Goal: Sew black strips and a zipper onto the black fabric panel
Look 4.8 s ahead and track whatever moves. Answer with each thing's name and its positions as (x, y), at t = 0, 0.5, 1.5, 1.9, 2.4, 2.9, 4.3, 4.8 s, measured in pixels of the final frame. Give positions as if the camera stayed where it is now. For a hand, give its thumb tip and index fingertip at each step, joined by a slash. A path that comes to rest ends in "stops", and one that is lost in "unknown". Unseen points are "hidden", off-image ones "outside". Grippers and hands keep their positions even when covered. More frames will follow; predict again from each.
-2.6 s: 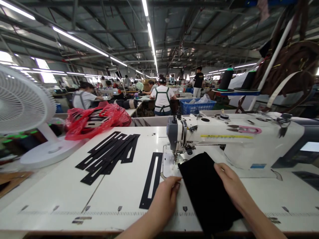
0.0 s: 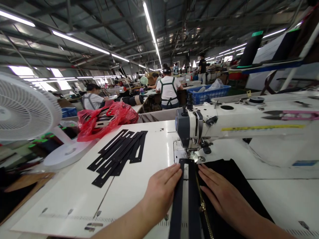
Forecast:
black slotted strip: (185, 198) (197, 198) (199, 193) (199, 189) (198, 182) (196, 176) (197, 177) (194, 171)
black fabric panel with zipper: (232, 198) (231, 194) (234, 193) (229, 185) (223, 174) (219, 168) (222, 169) (220, 166)
left hand: (176, 180)/(184, 170) (191, 180)/(195, 175) (193, 180)/(198, 176) (194, 179)/(197, 174) (192, 167)/(194, 165) (191, 167)/(194, 164) (190, 165)/(193, 163) (191, 168)/(195, 165)
right hand: (205, 185)/(197, 170) (203, 184)/(193, 168) (208, 188)/(195, 169) (208, 189)/(195, 170) (205, 176)/(193, 160) (205, 175)/(194, 157) (204, 171)/(193, 157) unknown

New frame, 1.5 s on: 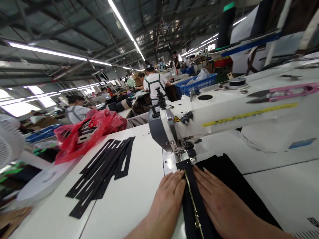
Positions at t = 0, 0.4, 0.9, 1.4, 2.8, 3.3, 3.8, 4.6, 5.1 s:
black slotted strip: (193, 201) (192, 197) (189, 187) (187, 180) (189, 180) (185, 175) (190, 187) (189, 181) (188, 174)
black fabric panel with zipper: (230, 196) (223, 188) (216, 175) (211, 168) (215, 167) (212, 164) (216, 173) (215, 166) (211, 161)
left hand: (183, 188)/(189, 181) (185, 186)/(188, 178) (181, 173)/(184, 168) (181, 171)/(184, 167) (181, 168)/(184, 165) (181, 173)/(185, 168) (180, 179)/(186, 170) (183, 173)/(185, 170) (181, 166)/(185, 165)
right hand: (202, 194)/(184, 175) (202, 195)/(184, 176) (197, 179)/(182, 164) (197, 178)/(181, 160) (196, 173)/(182, 160) unknown

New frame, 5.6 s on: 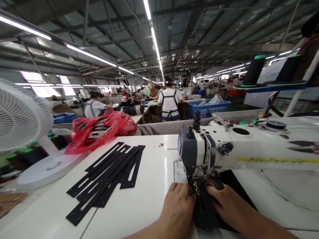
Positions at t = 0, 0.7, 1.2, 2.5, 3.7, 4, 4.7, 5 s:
left hand: (195, 203)/(196, 201) (196, 208)/(199, 202) (197, 205)/(197, 202) (195, 210)/(197, 204) (197, 209)/(200, 202) (196, 208)/(198, 202) (197, 220)/(202, 211) (202, 218)/(202, 212)
right hand: (209, 195)/(204, 203) (204, 183)/(206, 190) (203, 178)/(205, 188) (204, 178)/(206, 185) (209, 183)/(204, 184) (209, 180)/(208, 186) (222, 225)/(207, 211) (222, 221)/(204, 211)

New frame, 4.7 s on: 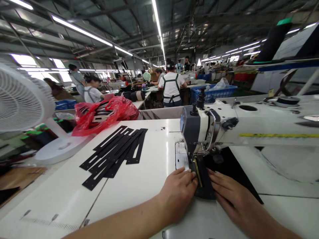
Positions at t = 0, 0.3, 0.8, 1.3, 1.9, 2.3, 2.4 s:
black slotted strip: (200, 174) (200, 173) (200, 169) (199, 162) (199, 161) stops
black fabric panel with zipper: (228, 173) (230, 172) (229, 168) (227, 162) (226, 160) stops
left hand: (195, 187)/(201, 181) (200, 185)/(201, 182) (201, 178)/(199, 176) (195, 169)/(196, 168) (196, 166)/(194, 170) (194, 165)/(193, 167) (194, 164)/(193, 168)
right hand: (217, 192)/(205, 181) (218, 188)/(202, 181) (217, 181)/(202, 175) (211, 169)/(199, 166) (210, 169)/(197, 167) (209, 165)/(199, 166) (209, 165)/(199, 166)

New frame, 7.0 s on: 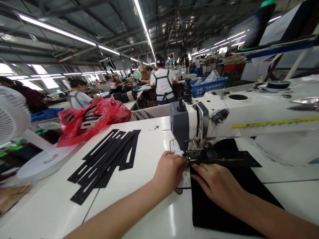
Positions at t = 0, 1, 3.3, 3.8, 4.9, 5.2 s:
black slotted strip: (222, 159) (219, 153) (213, 174) (201, 193) (199, 189) (198, 190)
black fabric panel with zipper: (232, 196) (228, 185) (216, 203) (233, 193) (228, 188) (225, 187)
left hand: (184, 163)/(189, 165) (187, 163)/(190, 164) (198, 168)/(203, 165) (194, 189)/(202, 186) (187, 178)/(189, 181) (185, 171)/(188, 166)
right hand: (196, 174)/(191, 168) (198, 164)/(189, 158) (234, 216)/(209, 200) (230, 154)/(222, 150) (228, 151)/(226, 154) (202, 173)/(193, 163)

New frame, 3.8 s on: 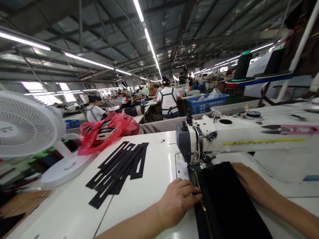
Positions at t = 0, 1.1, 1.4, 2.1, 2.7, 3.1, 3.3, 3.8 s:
black slotted strip: (203, 202) (202, 200) (201, 200) (204, 203) (204, 203) (206, 212) (205, 209) (203, 201)
black fabric panel with zipper: (230, 202) (228, 201) (224, 197) (227, 200) (228, 199) (232, 204) (230, 202) (228, 194)
left hand: (196, 198)/(203, 195) (191, 190)/(192, 192) (188, 182)/(192, 178) (195, 185)/(198, 183) (192, 192)/(198, 180) (190, 189)/(197, 177) (191, 187)/(198, 176) (196, 196)/(198, 193)
right hand: (227, 168)/(221, 164) (227, 165)/(226, 168) (204, 184)/(196, 175) (206, 184)/(195, 175) (208, 200)/(200, 191) (203, 191)/(198, 185) (200, 186)/(198, 186) (207, 206)/(199, 185)

